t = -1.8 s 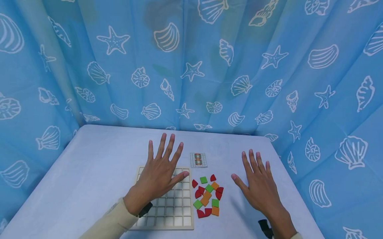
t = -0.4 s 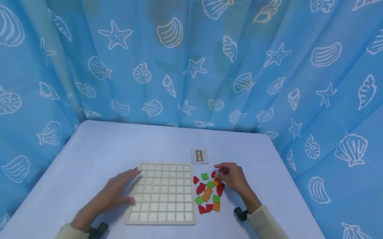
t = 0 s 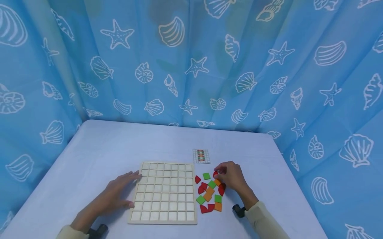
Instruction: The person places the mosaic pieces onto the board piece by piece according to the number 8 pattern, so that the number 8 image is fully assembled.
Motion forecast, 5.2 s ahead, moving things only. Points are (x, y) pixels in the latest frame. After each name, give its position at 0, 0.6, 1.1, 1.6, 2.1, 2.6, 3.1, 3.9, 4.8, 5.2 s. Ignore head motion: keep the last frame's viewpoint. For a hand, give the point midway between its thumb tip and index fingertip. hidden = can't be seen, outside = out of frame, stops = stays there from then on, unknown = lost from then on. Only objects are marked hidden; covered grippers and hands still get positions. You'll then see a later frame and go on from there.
red quarter-circle tile: (215, 174) (216, 173) (209, 171) (181, 171) (161, 172) stops
right hand: (216, 171) (216, 172) (210, 168) (185, 167) (167, 169) (164, 170) (174, 166) (216, 171) (219, 177) (219, 175)

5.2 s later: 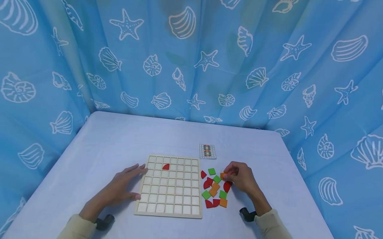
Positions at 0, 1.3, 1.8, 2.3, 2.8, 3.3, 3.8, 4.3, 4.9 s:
orange square tile: (224, 176) (175, 167) stops
red quarter-circle tile: (203, 175) (203, 175) (203, 175) (203, 175) (203, 175) (203, 173) (203, 174) (198, 169) (187, 166)
right hand: (225, 172) (181, 163) (178, 163) (182, 163) (204, 164) (204, 170) (206, 171) (202, 167) (192, 164)

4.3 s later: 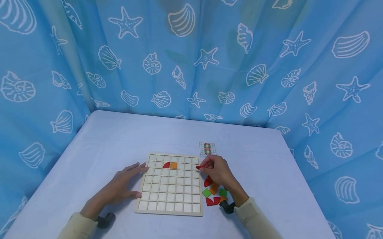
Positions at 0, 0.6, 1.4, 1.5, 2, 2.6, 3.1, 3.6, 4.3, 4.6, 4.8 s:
red quarter-circle tile: (199, 167) (188, 164) (181, 164) stops
green square tile: (213, 169) (213, 169) (213, 169) (213, 169) (213, 169) (213, 169) (212, 168) (207, 166) (182, 168) (170, 169) (167, 170)
right hand: (203, 165) (192, 162) (185, 162) (185, 162) (189, 161) (212, 161) (213, 165) (209, 163) (186, 164) (175, 166) (173, 166)

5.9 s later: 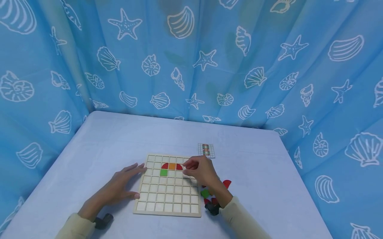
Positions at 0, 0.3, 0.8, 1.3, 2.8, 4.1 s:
green square tile: (216, 177) (216, 177) (216, 177) (215, 178) (187, 173) (178, 173)
right hand: (187, 167) (202, 166) (216, 172) (217, 174) (191, 168) (194, 166)

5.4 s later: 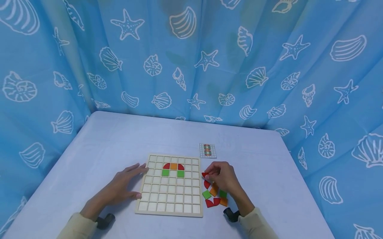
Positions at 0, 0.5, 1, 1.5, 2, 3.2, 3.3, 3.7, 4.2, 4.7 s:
red quarter-circle tile: (205, 175) (182, 175) (166, 179) stops
orange square tile: hidden hidden hidden hidden hidden (216, 185) (216, 185) (216, 186) (218, 187) (203, 178)
right hand: (207, 173) (185, 173) (171, 176) (169, 177) (183, 172) (216, 181) (217, 181) (218, 181) (219, 182) (207, 174)

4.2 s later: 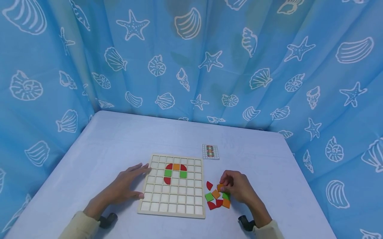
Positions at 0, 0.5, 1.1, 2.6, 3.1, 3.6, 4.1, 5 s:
orange square tile: (221, 188) (205, 179) (184, 178) (175, 181) stops
red quarter-circle tile: (209, 186) (209, 186) (209, 186) (209, 186) (209, 185) (208, 180) (204, 174) (197, 174)
right hand: (222, 183) (209, 175) (188, 174) (204, 172) (212, 180) (209, 179) (206, 172) (198, 170)

